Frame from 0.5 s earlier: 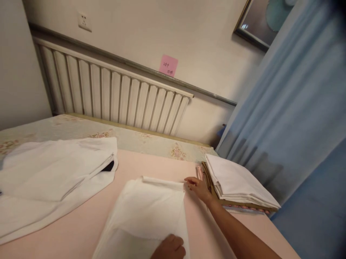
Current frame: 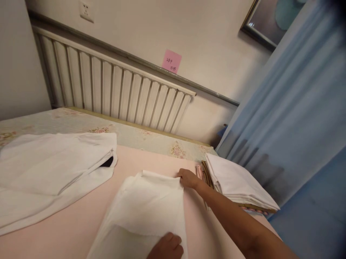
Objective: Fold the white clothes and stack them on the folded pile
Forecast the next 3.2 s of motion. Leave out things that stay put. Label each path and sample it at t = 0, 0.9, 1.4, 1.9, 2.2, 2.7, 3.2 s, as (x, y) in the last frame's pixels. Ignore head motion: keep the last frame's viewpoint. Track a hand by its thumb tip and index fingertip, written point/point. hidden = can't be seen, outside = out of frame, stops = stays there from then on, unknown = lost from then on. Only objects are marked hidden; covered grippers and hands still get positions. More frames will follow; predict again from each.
plain white folded garment: (146, 218) (146, 220) (144, 222) (141, 228) stops
left hand: (186, 257)/(177, 258) (185, 256)/(178, 258) (184, 255)/(178, 258) outside stops
right hand: (181, 181)/(177, 182) (185, 190)/(180, 188) (180, 194)/(174, 189) (159, 180)/(159, 176) (164, 208)/(157, 202) (174, 204)/(172, 194) (185, 191)/(185, 187)

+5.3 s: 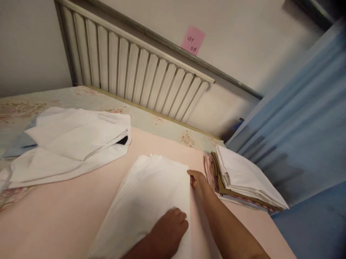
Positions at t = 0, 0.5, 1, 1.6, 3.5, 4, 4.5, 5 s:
plain white folded garment: (152, 204) (151, 205) (151, 206) (151, 206) (158, 211) (210, 222) (283, 127) (257, 169)
left hand: (182, 230)/(184, 232) (181, 230)/(183, 232) (178, 219)/(181, 219) (171, 210)/(172, 193) (128, 220)/(122, 219) unknown

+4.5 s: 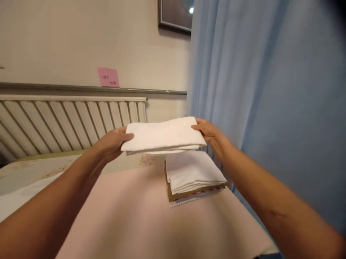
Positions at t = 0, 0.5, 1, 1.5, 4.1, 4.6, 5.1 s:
plain white folded garment: (163, 135) (193, 165) (193, 165) (192, 163) (197, 166) stops
white garment with black trim and buttons: (22, 198) (22, 198) (22, 198) (22, 198) outside (56, 211) (101, 192)
left hand: (135, 137)/(139, 132) (181, 172)/(181, 165) (181, 172)/(179, 167) (180, 170)/(179, 165) outside unknown
right hand: (190, 129)/(186, 124) (214, 163)/(212, 162) (216, 162)/(213, 160) (215, 160)/(214, 159) unknown

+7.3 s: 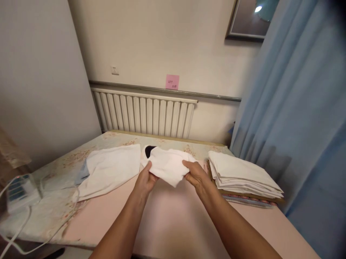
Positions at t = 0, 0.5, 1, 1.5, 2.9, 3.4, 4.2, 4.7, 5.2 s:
white garment with black trim and buttons: (169, 165) (169, 201) (169, 201) (171, 196) (171, 176) (169, 181) (164, 194) stops
left hand: (152, 164)/(154, 161) (156, 210)/(153, 203) (156, 210)/(153, 203) (142, 204)/(143, 205) unknown
right hand: (182, 164)/(182, 159) (182, 214)/(182, 210) (186, 205)/(180, 203) (187, 192)/(187, 179) (189, 165)/(190, 164) unknown

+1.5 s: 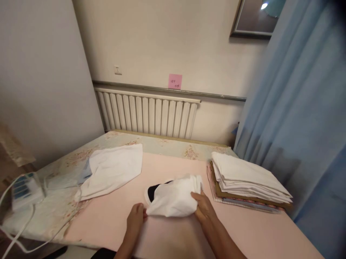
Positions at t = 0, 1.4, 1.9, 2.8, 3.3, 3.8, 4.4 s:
white garment with black trim and buttons: (173, 197) (173, 176) (171, 182) (166, 196) (166, 196) (166, 195) hidden
right hand: (190, 194)/(190, 180) (192, 166)/(193, 165) unknown

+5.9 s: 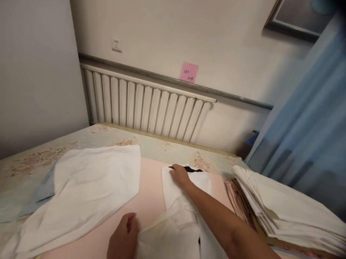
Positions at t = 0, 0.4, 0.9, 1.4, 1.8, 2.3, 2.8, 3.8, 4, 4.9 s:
white garment with black trim and buttons: (183, 214) (181, 215) (179, 214) (182, 227) (187, 239) (197, 253) outside outside outside outside
left hand: (135, 219)/(135, 217) (135, 219)/(136, 218) (139, 221)/(141, 223) (145, 223)/(145, 227) (146, 253)/(150, 235) outside outside outside outside outside
right hand: (171, 171)/(171, 168) (159, 169)/(161, 168) (170, 163)/(170, 157) (219, 217)/(219, 215) outside outside outside unknown

